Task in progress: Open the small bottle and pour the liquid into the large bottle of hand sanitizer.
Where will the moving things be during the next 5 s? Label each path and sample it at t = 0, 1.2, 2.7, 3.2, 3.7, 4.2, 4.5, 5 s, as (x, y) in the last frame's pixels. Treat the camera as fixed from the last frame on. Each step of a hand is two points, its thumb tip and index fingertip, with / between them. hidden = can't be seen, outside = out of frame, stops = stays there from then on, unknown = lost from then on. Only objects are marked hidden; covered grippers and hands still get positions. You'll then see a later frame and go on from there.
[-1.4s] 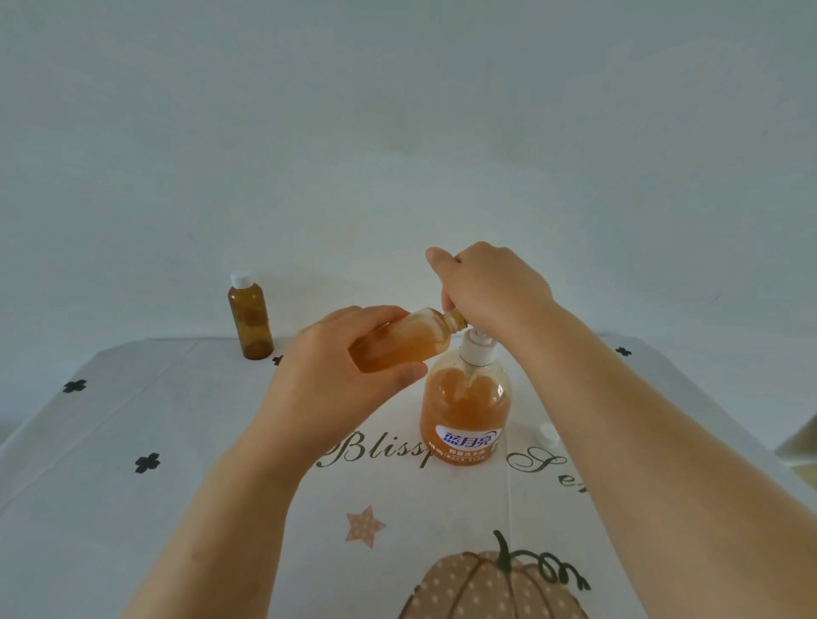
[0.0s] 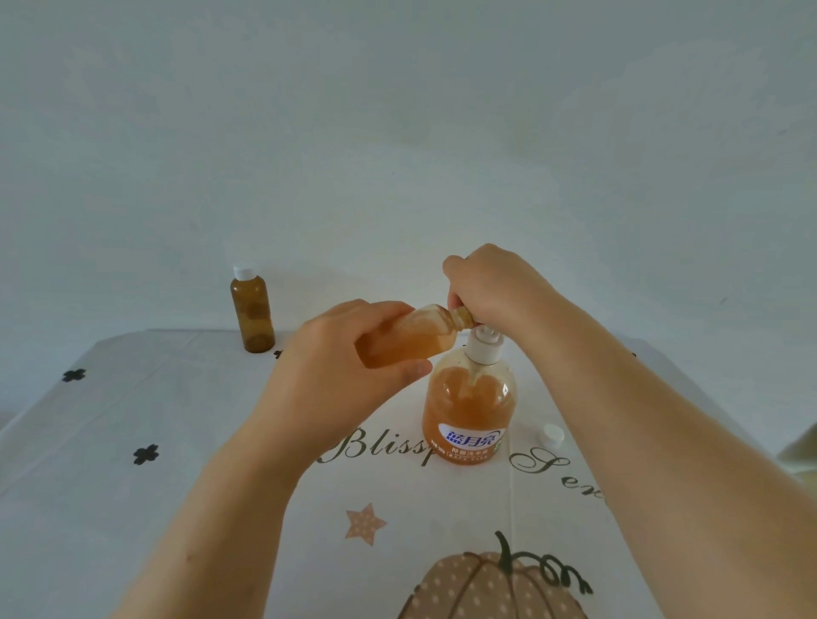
left hand: (431, 359)/(423, 309) (434, 361)/(425, 310) (433, 368)/(428, 326) (433, 370)/(428, 322) (434, 364)/(425, 314) (432, 369)/(424, 328) (437, 369)/(425, 327) (434, 370)/(418, 338)
right hand: (458, 271)/(450, 300) (449, 262)/(447, 303) (441, 255)/(448, 308) (441, 258)/(449, 309) (443, 250)/(450, 302) (445, 260)/(449, 311) (455, 254)/(450, 303) (490, 234)/(470, 262)

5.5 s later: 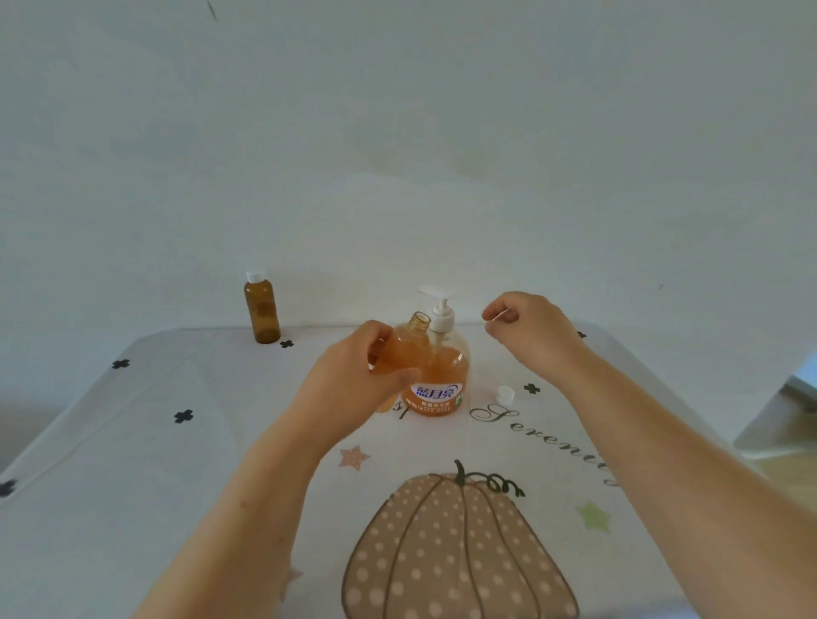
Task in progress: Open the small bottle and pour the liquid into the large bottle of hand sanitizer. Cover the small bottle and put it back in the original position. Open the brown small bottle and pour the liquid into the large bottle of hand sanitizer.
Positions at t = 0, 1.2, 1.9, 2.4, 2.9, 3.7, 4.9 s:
small clear bottle: (401, 362) (404, 414) (384, 410) (373, 428) (331, 391) (326, 312) (331, 305)
white bottle cap: (506, 396) (444, 367) (426, 383) (403, 382) (349, 350) (324, 278) (328, 273)
left hand: (419, 367)/(403, 341) (423, 420)/(421, 388) (409, 426)/(400, 379) (394, 430)/(394, 394) (347, 391)/(343, 374) (332, 302)/(335, 296) (275, 297)/(251, 291)
right hand: (492, 320)/(482, 316) (443, 369)/(426, 359) (413, 368)/(423, 389) (390, 382)/(396, 389) (359, 335)/(347, 345) (332, 314)/(337, 302) (333, 318)/(339, 302)

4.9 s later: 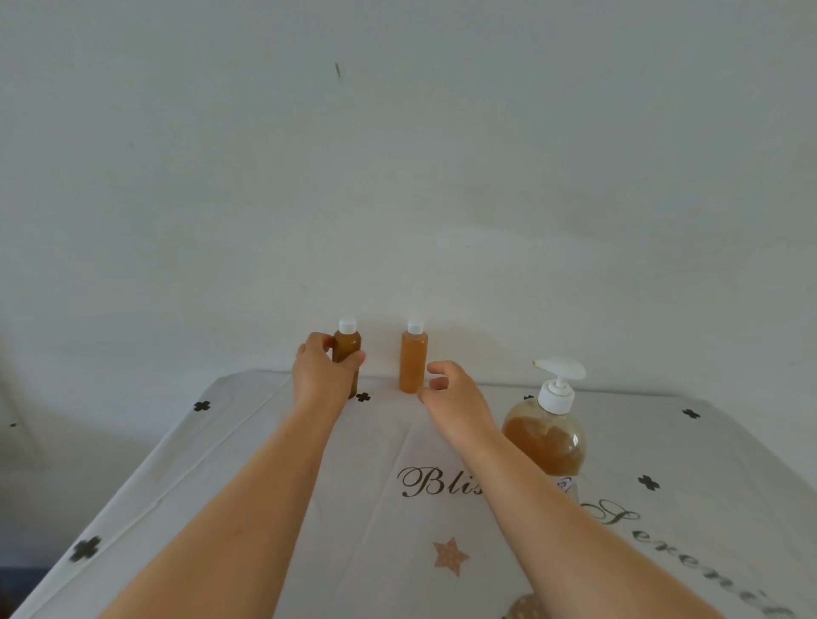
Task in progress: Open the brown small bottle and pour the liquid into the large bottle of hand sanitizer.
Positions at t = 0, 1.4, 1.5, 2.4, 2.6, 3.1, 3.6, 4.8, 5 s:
small brown bottle: (346, 361) (477, 443) (489, 452) (466, 481) (483, 473) (486, 414) (492, 389) (482, 386) (481, 388)
white bottle cap: (347, 325) (539, 438) (552, 448) (634, 482) (619, 508) stops
left hand: (360, 349)/(335, 339) (506, 471)/(491, 425) (516, 478)/(502, 431) (495, 452)/(496, 471) (510, 457)/(499, 438) (510, 416)/(497, 383) (517, 398)/(502, 360) (509, 406)/(493, 365) (503, 415)/(489, 368)
right hand: (422, 379)/(426, 358) (524, 421)/(526, 420) (530, 412)/(537, 442) (616, 478)/(608, 458) (619, 507)/(605, 487) (603, 365)/(590, 350) (569, 352)/(555, 357) (542, 351)/(535, 354) (539, 351)/(534, 357)

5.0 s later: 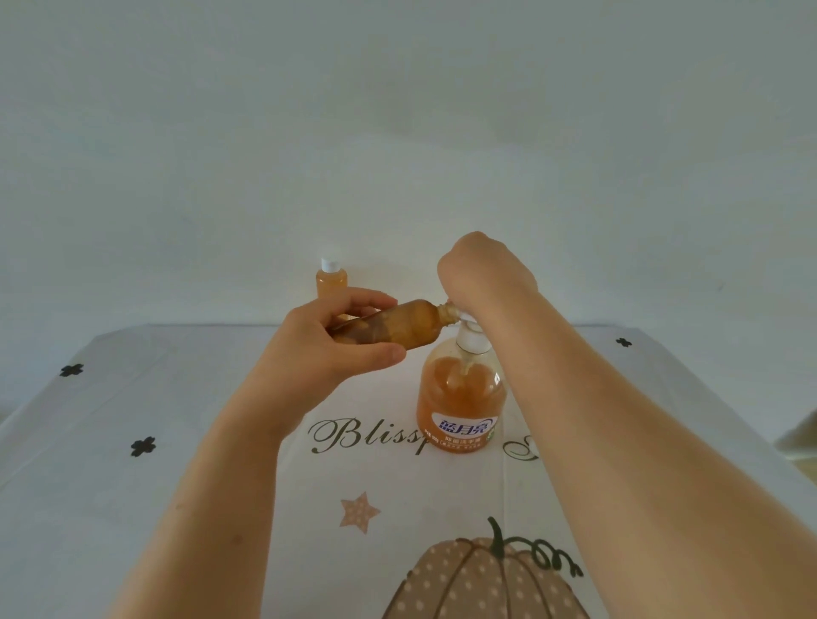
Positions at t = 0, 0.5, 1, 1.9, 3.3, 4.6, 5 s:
left hand: (413, 358)/(398, 304) (392, 349)/(386, 310) (387, 341)/(384, 305) (385, 332)/(379, 305) (381, 318)/(375, 302) stops
right hand: (467, 284)/(460, 290) (471, 259)/(457, 266) (451, 259)/(447, 288) (436, 257)/(442, 289) (450, 257)/(438, 287) (426, 242)/(429, 296) (417, 230)/(424, 292)

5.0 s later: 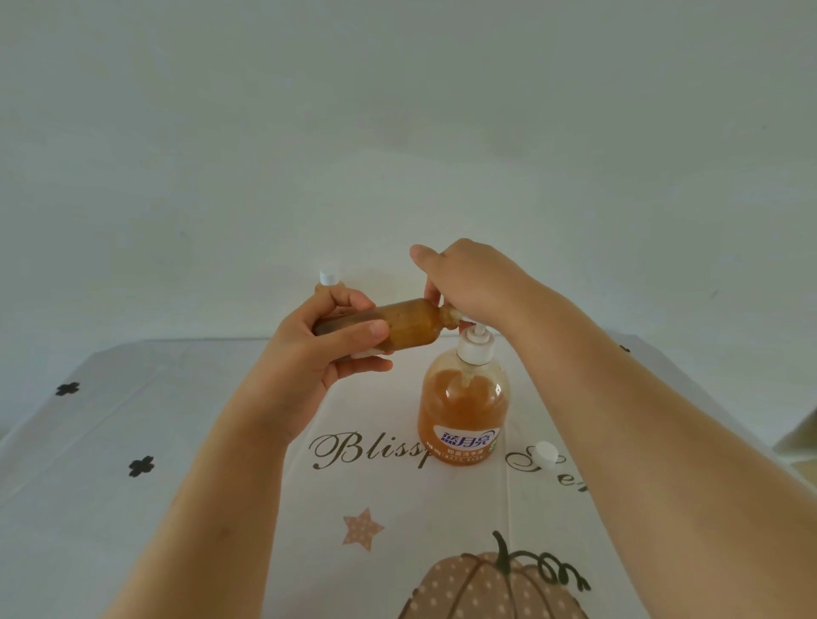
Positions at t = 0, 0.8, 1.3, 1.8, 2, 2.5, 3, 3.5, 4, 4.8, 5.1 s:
left hand: (382, 331)/(375, 313) (390, 343)/(376, 314) (383, 330)/(376, 310) (395, 339)/(377, 318) (396, 339)/(378, 314) (389, 337)/(377, 312) (391, 341)/(380, 320) (390, 333)/(380, 308) (388, 335)/(385, 325) (390, 338)/(383, 316) (393, 350)/(383, 325)

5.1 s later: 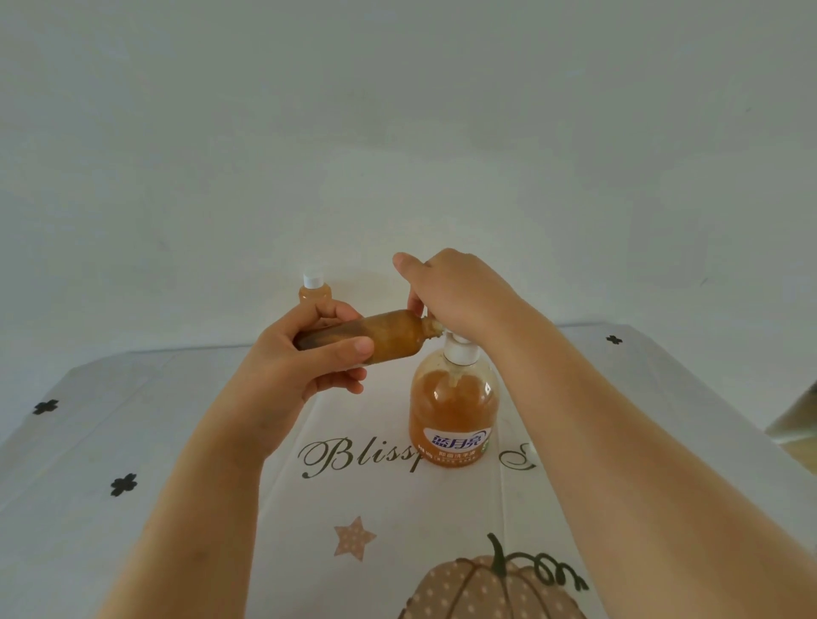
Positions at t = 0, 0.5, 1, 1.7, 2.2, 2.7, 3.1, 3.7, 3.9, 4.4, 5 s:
right hand: (401, 248)/(410, 310) (406, 238)/(413, 299) (402, 251)/(412, 304) (405, 251)/(414, 304) (401, 252)/(411, 307) (404, 249)/(411, 307) (396, 242)/(407, 305) (402, 247)/(411, 309) (401, 235)/(410, 297) (401, 247)/(410, 311) (402, 224)/(408, 290)

